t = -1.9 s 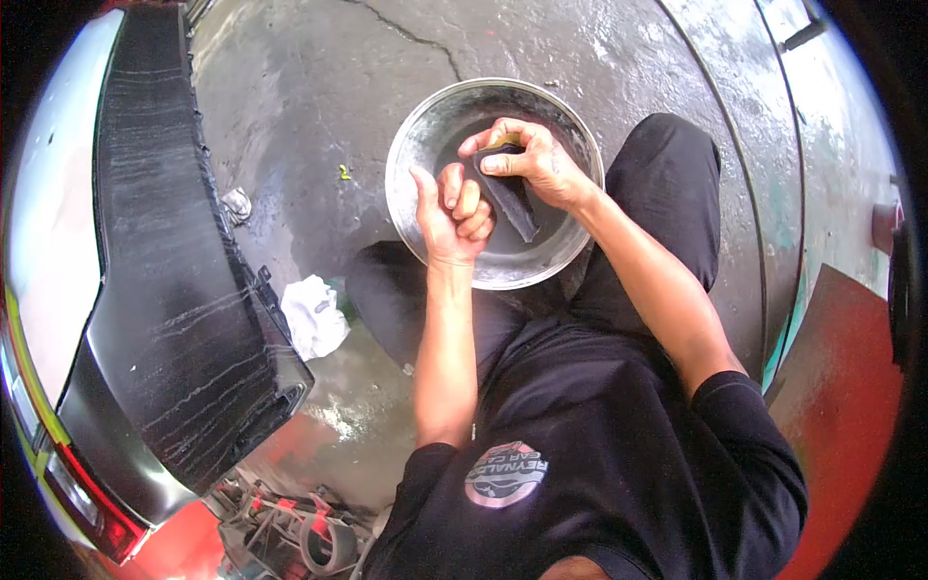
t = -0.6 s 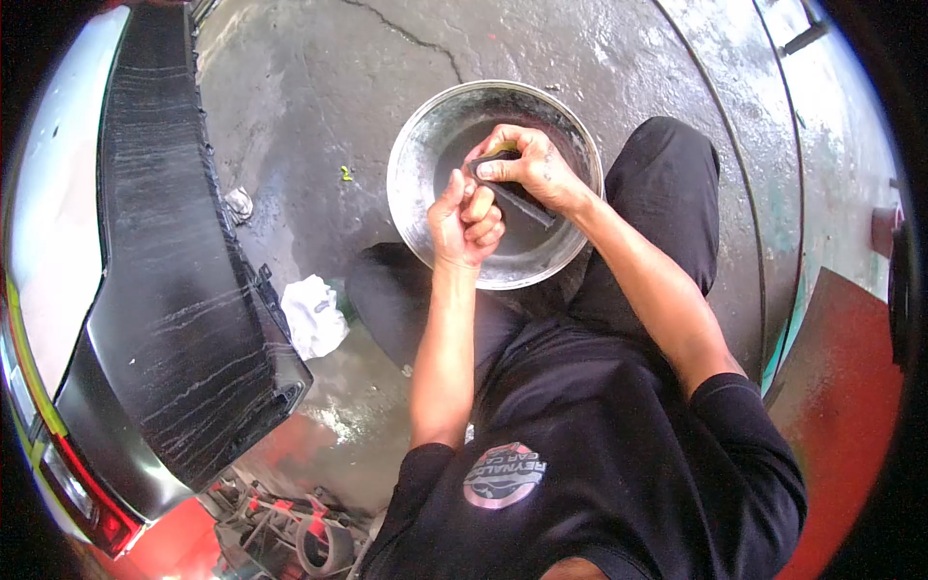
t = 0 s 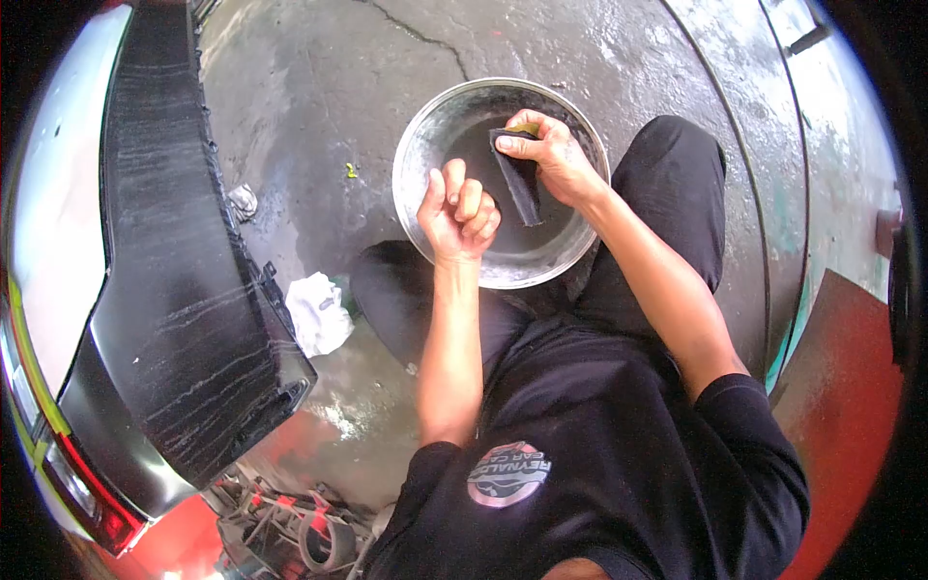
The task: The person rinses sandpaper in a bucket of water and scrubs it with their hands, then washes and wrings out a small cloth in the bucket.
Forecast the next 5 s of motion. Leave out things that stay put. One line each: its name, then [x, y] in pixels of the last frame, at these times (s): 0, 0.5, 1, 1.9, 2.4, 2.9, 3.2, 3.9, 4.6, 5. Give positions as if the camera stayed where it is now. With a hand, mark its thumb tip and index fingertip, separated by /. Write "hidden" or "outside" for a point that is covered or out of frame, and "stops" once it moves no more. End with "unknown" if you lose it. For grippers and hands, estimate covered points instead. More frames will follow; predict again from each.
dark folded sandpaper: [518, 177] [516, 183] [507, 199] [512, 216] [514, 212] [517, 221] [517, 200] [508, 166] [410, 206] [446, 187]
left hand: [423, 168]/[447, 200] [408, 165]/[429, 194] [411, 162]/[438, 163] [434, 161]/[433, 117] [437, 167]/[437, 115] [426, 175]/[431, 118] [441, 154]/[454, 151] [502, 169]/[474, 142] [415, 190]/[415, 175] [457, 180]/[453, 179]
right hand: [496, 143]/[504, 138] [494, 154]/[502, 146] [478, 165]/[488, 156] [485, 190]/[495, 182] [483, 184]/[494, 177] [486, 193]/[494, 188] [491, 164]/[500, 162] [494, 144]/[490, 134] [487, 190]/[443, 180] [485, 207]/[483, 198]

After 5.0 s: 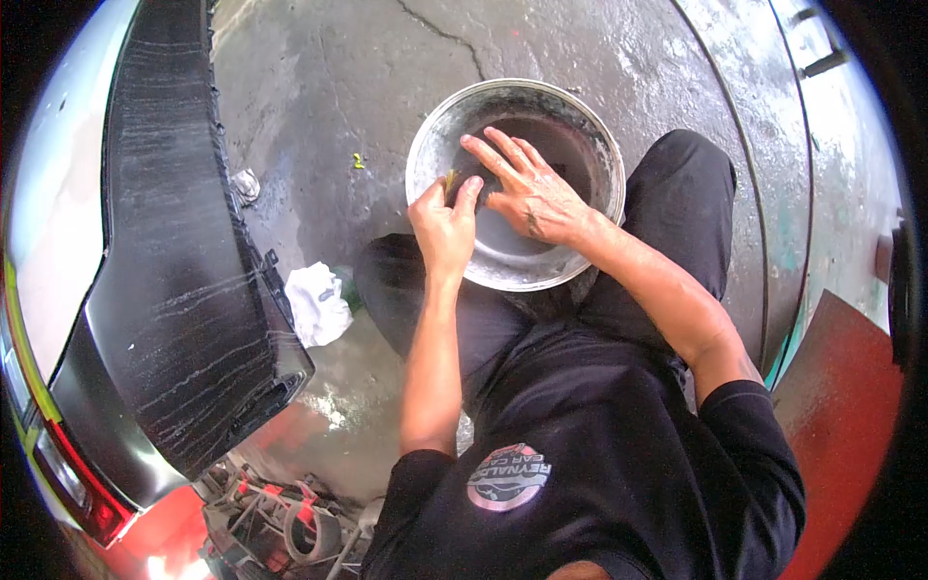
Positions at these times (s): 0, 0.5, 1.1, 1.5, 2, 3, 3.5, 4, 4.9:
dark folded sandpaper: [461, 186] [448, 181] [425, 186] [411, 184] [448, 195] [555, 181] hidden hidden hidden
left hand: [474, 179]/[469, 178] [457, 161]/[456, 161] [433, 167]/[440, 164] [395, 166]/[417, 163] [438, 179]/[441, 168] [558, 165]/[556, 162] [501, 174]/[501, 173] [496, 184]/[498, 184] [527, 180]/[522, 153]
right hand: [499, 208]/[498, 198] [496, 221]/[471, 197] [496, 231]/[470, 208] [495, 231]/[464, 210] [569, 99]/[489, 115] [584, 89]/[518, 90] [504, 157]/[503, 146] [522, 190]/[522, 174] [521, 157]/[511, 153]

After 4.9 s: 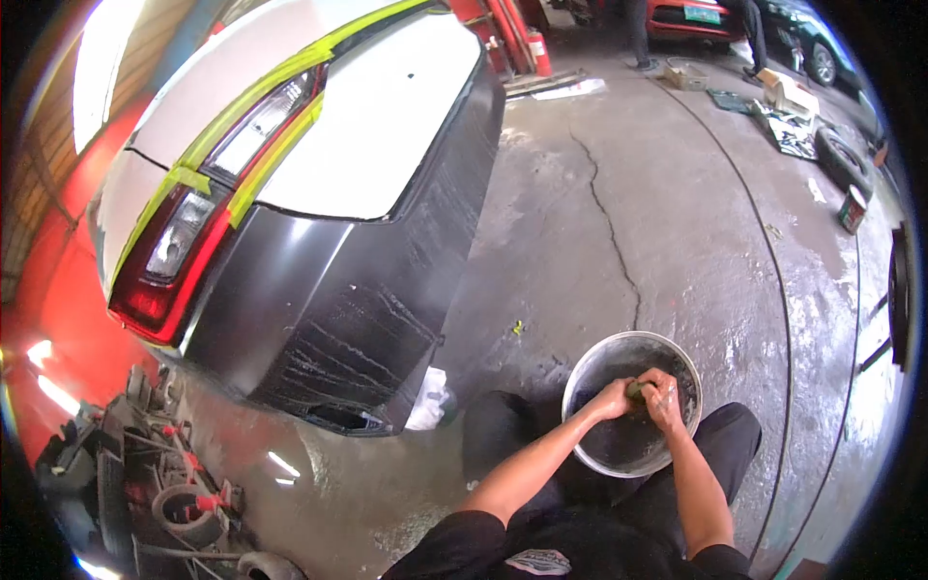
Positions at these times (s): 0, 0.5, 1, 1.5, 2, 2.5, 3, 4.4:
small green cloth: [635, 391] [621, 385] [633, 407] [626, 400] [619, 398] [638, 422] [623, 411] [619, 434]
left hand: [637, 407]/[643, 388] [622, 372]/[627, 374] [611, 406]/[637, 375] [615, 406]/[618, 388] [608, 416]/[607, 398] [618, 412]/[639, 391] [606, 418]/[613, 401] [602, 450]/[618, 426]
right hand: [647, 388]/[642, 384] [610, 411]/[623, 358] [623, 410]/[621, 403] [617, 411]/[621, 399] [616, 408]/[620, 387] [623, 422]/[622, 418] [616, 423]/[618, 410] [604, 445]/[615, 439]

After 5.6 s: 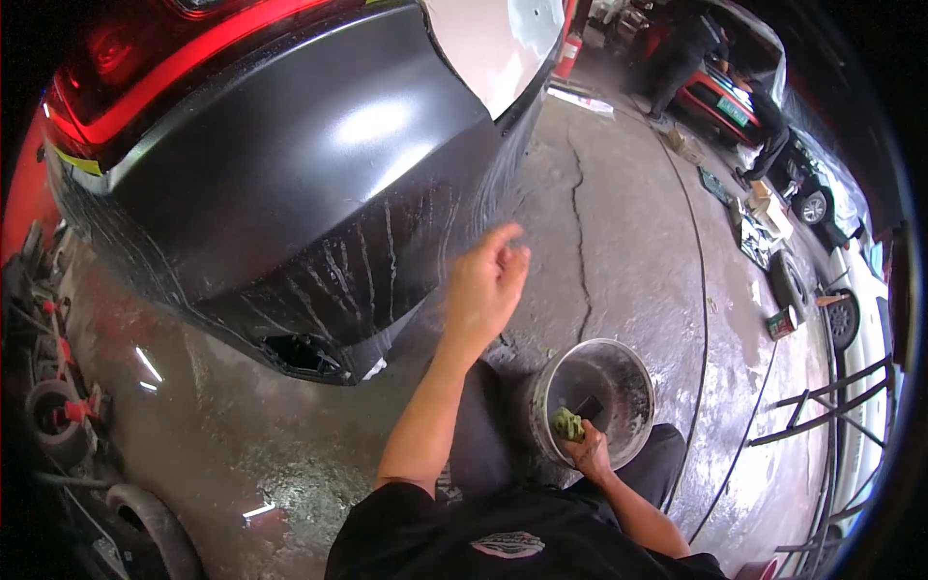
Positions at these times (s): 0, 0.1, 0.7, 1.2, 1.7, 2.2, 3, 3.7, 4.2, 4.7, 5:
small green cloth: [567, 425] [569, 424] [584, 426] [594, 422] [603, 418] [590, 426] [590, 419] [596, 425] [579, 418] [615, 423] [606, 428]
left hand: [524, 261]/[505, 218] [542, 285]/[534, 248] [603, 399]/[606, 382] [593, 425]/[591, 416] [593, 423]/[602, 411] [578, 422]/[585, 416] [573, 419]/[604, 395] [581, 421]/[608, 406] [563, 421]/[590, 382] [601, 424]/[637, 424] [603, 414]/[611, 406]
right hand: [564, 440]/[577, 430] [565, 441]/[579, 431] [568, 432]/[578, 423] [580, 434]/[578, 432] [589, 428]/[586, 427] [576, 438]/[574, 433] [579, 430]/[575, 426] [587, 432]/[583, 429] [573, 429]/[583, 412] [609, 432]/[596, 435] [596, 435]/[595, 433]

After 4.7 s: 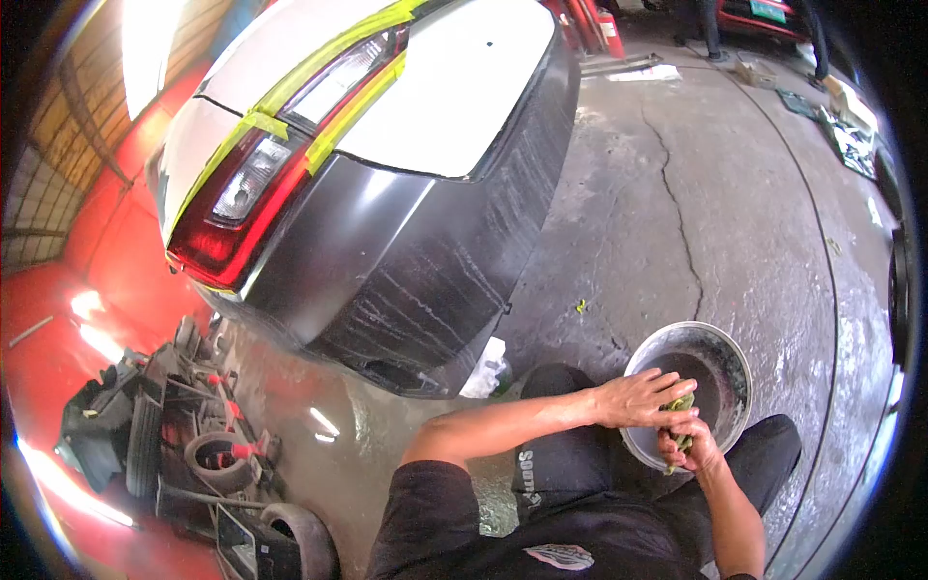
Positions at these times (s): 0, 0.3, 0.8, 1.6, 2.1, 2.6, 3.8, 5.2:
small green cloth: [679, 415] [671, 420] [667, 409] [667, 398] [685, 374] [674, 420] [676, 417] [684, 419]
left hand: [661, 416]/[695, 414] [669, 406]/[676, 395] [655, 409]/[656, 398] [661, 416]/[658, 414] [657, 387]/[684, 362] [669, 405]/[675, 394] [662, 427]/[674, 390] [666, 427]/[685, 388]
right hand: [676, 425]/[665, 429] [656, 429]/[658, 427] [668, 412]/[672, 401] [670, 399]/[673, 387] [677, 391]/[681, 382] [659, 431]/[660, 429] [682, 436]/[690, 411] [685, 437]/[698, 405]

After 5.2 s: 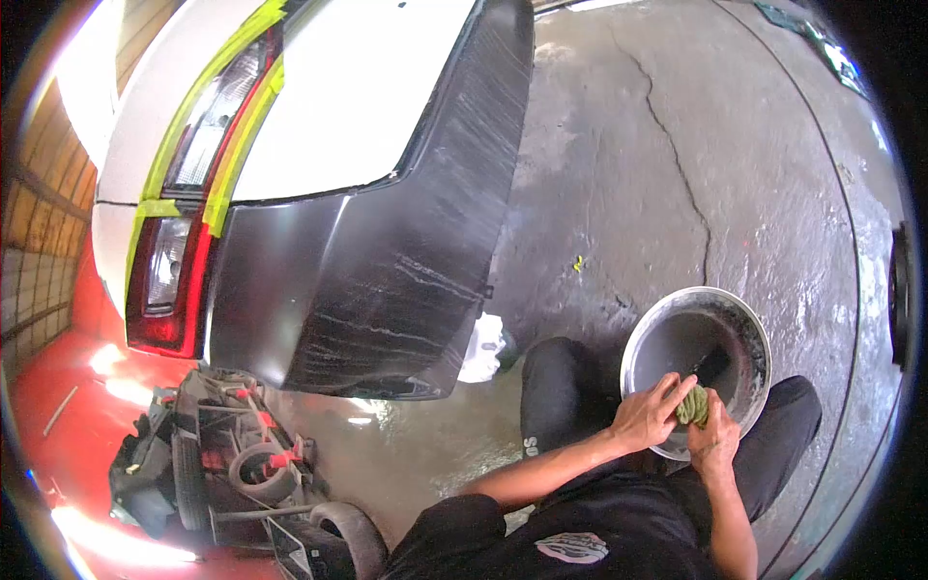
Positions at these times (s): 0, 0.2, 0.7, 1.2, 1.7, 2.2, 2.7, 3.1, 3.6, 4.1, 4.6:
left hand: [674, 414]/[692, 374] [673, 413]/[690, 371] [672, 413]/[689, 370] [553, 250]/[526, 213] [432, 199]/[389, 189] [605, 276]/[609, 227] [680, 416]/[716, 395] [669, 419]/[700, 386] [665, 420]/[697, 385] [656, 420]/[689, 383] [664, 416]/[696, 380]

